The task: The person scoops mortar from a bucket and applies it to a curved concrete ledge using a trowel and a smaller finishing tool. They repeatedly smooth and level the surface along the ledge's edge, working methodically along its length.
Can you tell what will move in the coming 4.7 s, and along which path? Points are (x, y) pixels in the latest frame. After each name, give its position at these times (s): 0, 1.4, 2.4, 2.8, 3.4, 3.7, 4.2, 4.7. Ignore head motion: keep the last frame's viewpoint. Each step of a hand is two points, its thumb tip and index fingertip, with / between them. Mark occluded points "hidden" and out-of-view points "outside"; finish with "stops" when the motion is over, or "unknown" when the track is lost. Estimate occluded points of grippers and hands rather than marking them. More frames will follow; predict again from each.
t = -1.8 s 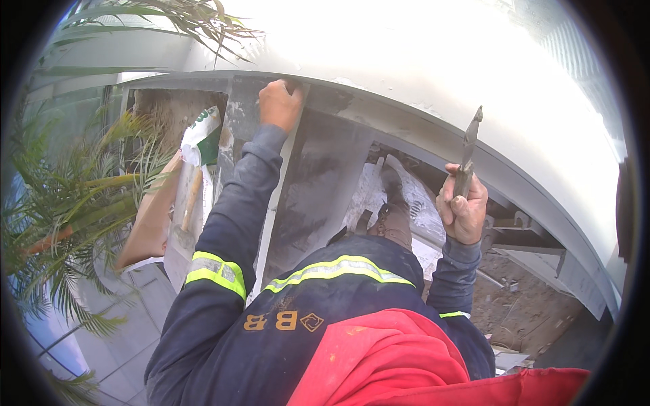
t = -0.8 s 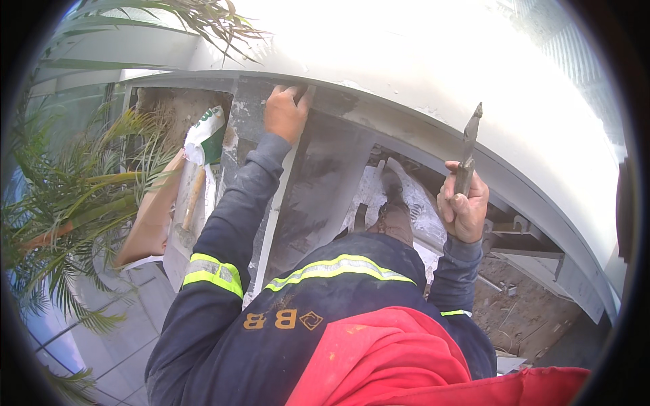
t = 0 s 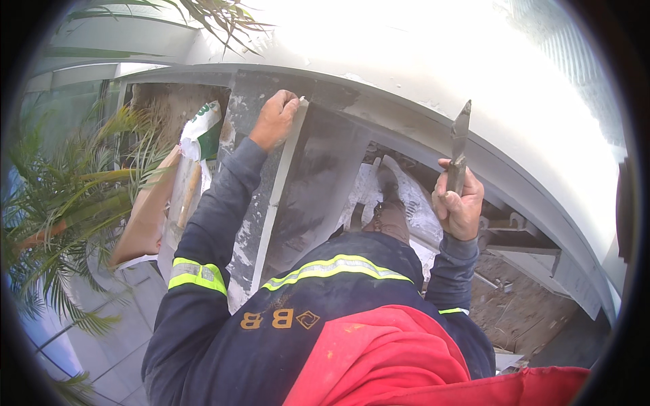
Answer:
narrow dark-handled putty knife: (459, 150) (257, 177) (338, 88) (335, 78) (341, 86) (337, 75) (341, 88) (341, 94)
left hand: (295, 99)/(296, 103) (202, 380)/(200, 379) (255, 362)/(257, 364) (241, 367)/(241, 367) (229, 365)/(229, 365) (225, 366)/(225, 367) (226, 362)/(226, 364) (214, 355)/(213, 356)
right hand: (448, 193)/(440, 158) (267, 201)/(268, 178) (348, 102)/(357, 95) (340, 89)/(352, 85) (345, 94)/(351, 82) (343, 86)/(350, 78) (348, 98)/(356, 83) (351, 100)/(350, 85)

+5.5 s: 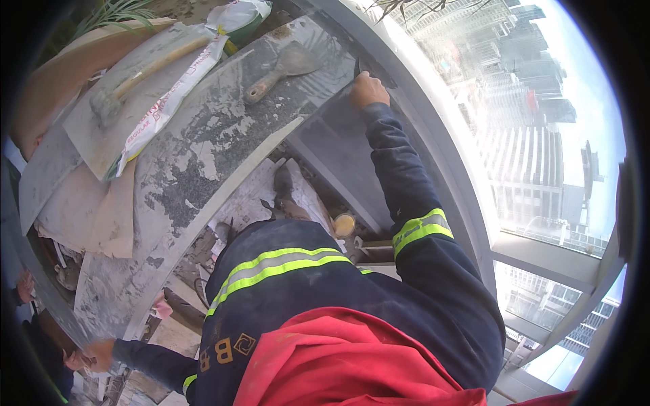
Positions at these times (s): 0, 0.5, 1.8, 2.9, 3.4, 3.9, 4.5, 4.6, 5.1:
narrow dark-handled putty knife: (357, 72) (360, 70) (383, 76) (355, 49) (403, 68) (382, 55) (365, 21) (356, 25) outside
left hand: (83, 353)/(81, 352) (71, 349)/(70, 352) (75, 329)/(74, 331) (71, 331)/(69, 333) (80, 333)/(81, 331) (114, 343)/(114, 342) (131, 352)/(132, 351) (126, 351)/(126, 350) (116, 266)/(112, 264)
right hand: (358, 85)/(362, 82) (363, 84)/(369, 72) (386, 81)/(387, 75) (350, 60)/(352, 62) (414, 69)/(410, 66) (392, 46)/(386, 47) (379, 23)/(372, 23) (372, 21)/(365, 22) (360, 6)/outside

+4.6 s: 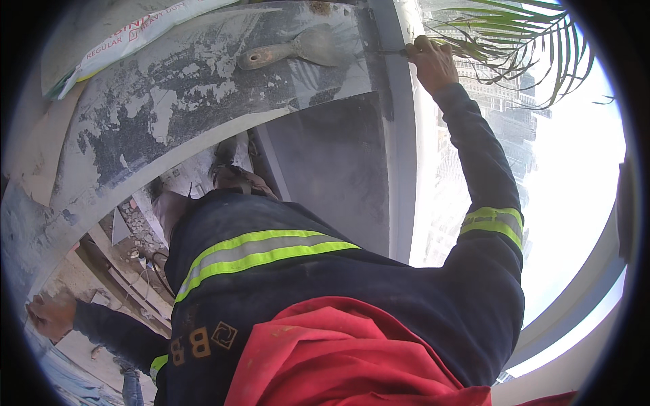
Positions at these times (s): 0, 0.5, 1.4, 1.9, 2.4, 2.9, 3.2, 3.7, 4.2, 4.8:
narrow dark-handled putty knife: (399, 52) (411, 25) (354, 145) (255, 75) hidden (81, 332) (126, 358) (169, 395) outside outside
wide scraper with worn wooden handle: (295, 49) (295, 49) (287, 36) (43, 203) hidden (99, 377) (149, 392) outside outside outside
left hand: (30, 302)/(30, 299) (31, 217)/(27, 210) (258, 47)/(253, 26) (79, 238)/(50, 193) unknown
right hand: (417, 59)/(409, 54) (420, 40)/(424, 35) (345, 158)/(354, 150) (274, 90)/(265, 58) unknown

